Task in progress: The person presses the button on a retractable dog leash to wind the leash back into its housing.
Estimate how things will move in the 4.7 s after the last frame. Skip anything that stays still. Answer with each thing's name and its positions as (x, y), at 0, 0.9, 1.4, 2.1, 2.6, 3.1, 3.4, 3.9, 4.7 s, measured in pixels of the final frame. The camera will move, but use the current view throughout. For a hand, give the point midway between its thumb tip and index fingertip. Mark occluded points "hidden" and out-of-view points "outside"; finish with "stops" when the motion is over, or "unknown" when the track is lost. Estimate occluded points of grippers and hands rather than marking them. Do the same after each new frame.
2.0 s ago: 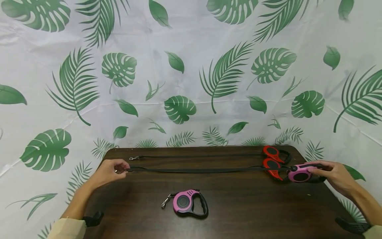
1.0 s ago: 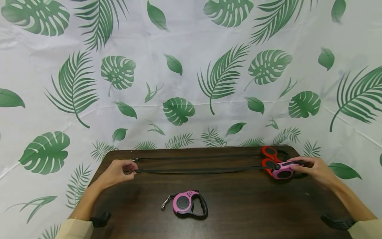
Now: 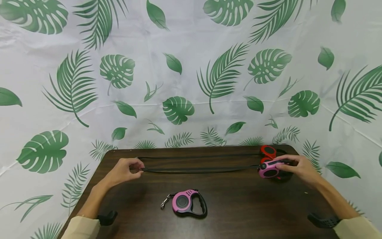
pink retractable dog leash: (275, 169) (260, 168) (255, 169) (247, 170) (238, 170) (231, 169) (227, 170) (221, 171) (212, 172)
left hand: (144, 171) (151, 171) (154, 171) (159, 171) (163, 171) (166, 171) (169, 171) (172, 171) (178, 172)
right hand: (277, 163) (263, 162) (258, 162) (249, 164) (241, 163) (234, 164) (229, 164) (223, 165) (214, 166)

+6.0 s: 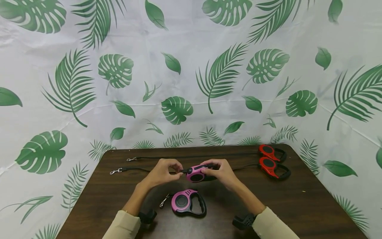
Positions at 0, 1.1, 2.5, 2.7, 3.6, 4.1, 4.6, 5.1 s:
pink retractable dog leash: (201, 174) (192, 175) (186, 181) stops
left hand: (184, 173) (186, 172) (178, 178) (177, 178) (172, 173) (162, 168) (150, 168) (140, 169)
right hand: (203, 168) (194, 167) (191, 171) (191, 171) (200, 170) (219, 169) (238, 171) (258, 171)

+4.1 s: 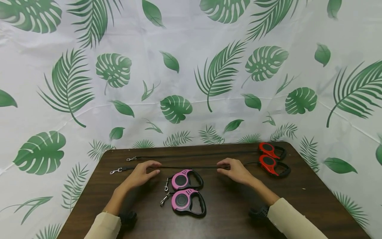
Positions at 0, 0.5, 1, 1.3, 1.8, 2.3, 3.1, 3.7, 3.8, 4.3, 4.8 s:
left hand: (162, 168) (149, 167) (140, 168) (133, 167) (129, 166) (130, 167) (128, 170) stops
right hand: (219, 168) (238, 169) (258, 169) (268, 168) (274, 169) (272, 168) (272, 168) (275, 169) stops

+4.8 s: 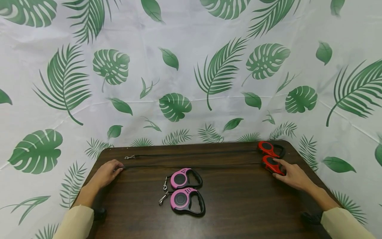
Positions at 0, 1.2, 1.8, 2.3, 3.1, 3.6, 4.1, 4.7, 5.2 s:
red retractable dog leash: (275, 165) (278, 159) (280, 160) (285, 161) (288, 162) (288, 161) (287, 160) (285, 161) (280, 161)
left hand: (125, 169) (121, 168) (120, 164) (118, 166) (118, 166) (116, 167) (115, 166) (116, 167) (119, 165)
right hand: (275, 167) (277, 158) (281, 152) (288, 151) (292, 152) (291, 152) unknown

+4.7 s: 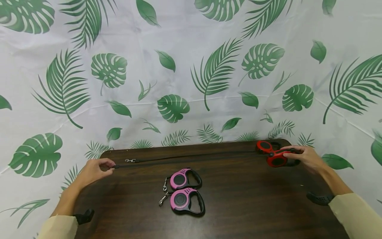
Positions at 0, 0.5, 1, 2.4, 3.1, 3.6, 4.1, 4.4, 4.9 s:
red retractable dog leash: (282, 159) (277, 160) (274, 159) (264, 161) (256, 162) (251, 163) (246, 163) (242, 164) (237, 165)
left hand: (116, 168) (119, 167) (121, 167) (129, 169) (135, 168) (139, 167) (142, 167) (144, 166) (150, 166)
right hand: (285, 152) (279, 153) (276, 153) (266, 154) (259, 155) (254, 157) (249, 157) (246, 158) (240, 159)

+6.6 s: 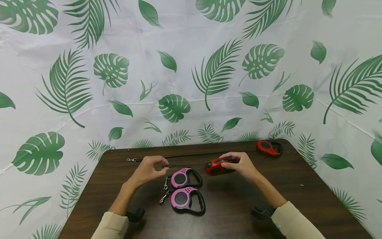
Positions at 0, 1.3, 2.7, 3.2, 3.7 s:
red retractable dog leash: (220, 167) (210, 168) (208, 169) (212, 170) (219, 171)
left hand: (170, 168) (185, 170) (194, 171) (202, 169) (211, 169)
right hand: (223, 161) (213, 163) (211, 164) (214, 163) (221, 163)

